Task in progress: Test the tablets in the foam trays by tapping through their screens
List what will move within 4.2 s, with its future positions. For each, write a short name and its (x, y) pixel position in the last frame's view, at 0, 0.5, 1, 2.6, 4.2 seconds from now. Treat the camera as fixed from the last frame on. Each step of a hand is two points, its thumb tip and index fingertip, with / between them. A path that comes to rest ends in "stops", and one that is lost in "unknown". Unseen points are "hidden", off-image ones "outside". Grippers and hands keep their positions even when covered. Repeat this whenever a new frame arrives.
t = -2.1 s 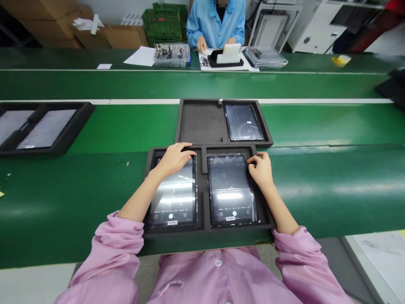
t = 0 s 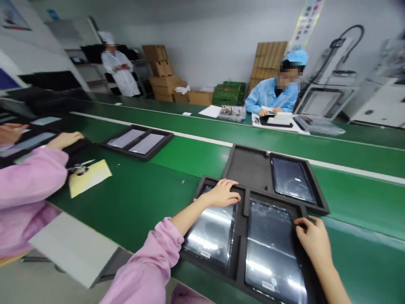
black foam tray with two tablets: (244, 239) (244, 239) (245, 240) outside outside
black foam tray with two tablets: (137, 141) (137, 141) (137, 141) (137, 141) (145, 144)
left hand: (239, 201)/(239, 201) (241, 202)/(242, 204) (218, 177)/(219, 170) outside (156, 159)/(152, 159)

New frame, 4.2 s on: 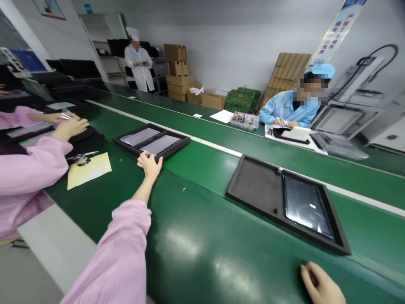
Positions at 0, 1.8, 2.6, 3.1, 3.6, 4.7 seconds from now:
black foam tray with two tablets: (152, 141) hidden (248, 272) (246, 263) stops

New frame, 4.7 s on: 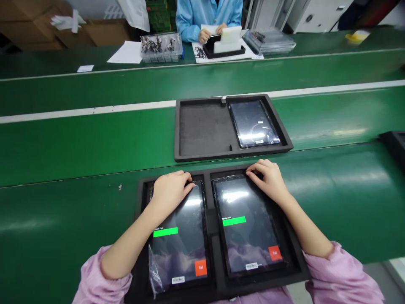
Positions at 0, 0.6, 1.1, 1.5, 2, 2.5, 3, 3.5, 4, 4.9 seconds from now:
left hand: (190, 184)/(188, 184) (190, 186)/(189, 182) (183, 190)/(200, 181) (195, 179)/(196, 181) (190, 182)/(194, 174) (186, 175)/(193, 172) (185, 194)/(195, 171) (190, 200)/(202, 197) (189, 207)/(202, 203) (189, 205)/(203, 196)
right hand: (247, 171)/(246, 175) (255, 182)/(249, 184) (266, 178)/(257, 173) (267, 180)/(257, 174) (253, 158)/(262, 171) (243, 177)/(255, 168) (245, 193)/(250, 166) (273, 195)/(265, 190) (273, 196)/(267, 196) (272, 195)/(264, 188)

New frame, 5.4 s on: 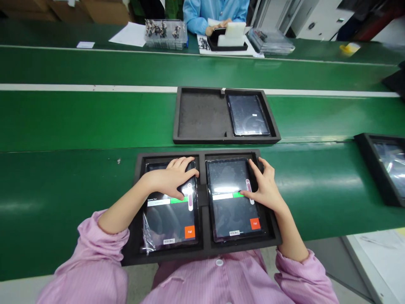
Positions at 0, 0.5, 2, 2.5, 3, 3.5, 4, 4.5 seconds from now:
left hand: (180, 197)/(194, 178) (194, 166)/(195, 160) (191, 161)/(191, 162) (190, 162)/(191, 163) (191, 163)/(193, 162) (175, 176)/(181, 160) (164, 154)/(167, 162) (160, 156)/(163, 166)
right hand: (238, 190)/(250, 160) (233, 154)/(235, 159) unknown

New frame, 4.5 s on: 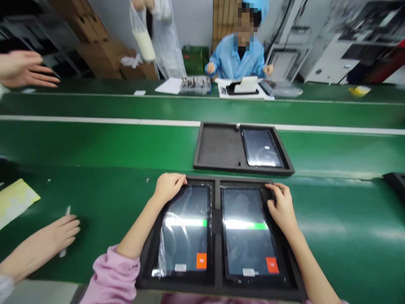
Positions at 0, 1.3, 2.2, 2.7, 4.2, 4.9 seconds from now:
black foam tray with two tablets: (216, 232) (218, 224) (218, 229) stops
left hand: (184, 177)/(184, 186) (170, 176)/(169, 167) (183, 215)/(185, 190) (209, 192)/(209, 194) (209, 187)/(211, 187) (203, 192)/(211, 194)
right hand: (271, 201)/(266, 188) (273, 197)/(267, 183) (267, 211)/(259, 205) (271, 201)/(264, 197) (249, 189)/(244, 186) (273, 201)/(267, 198)

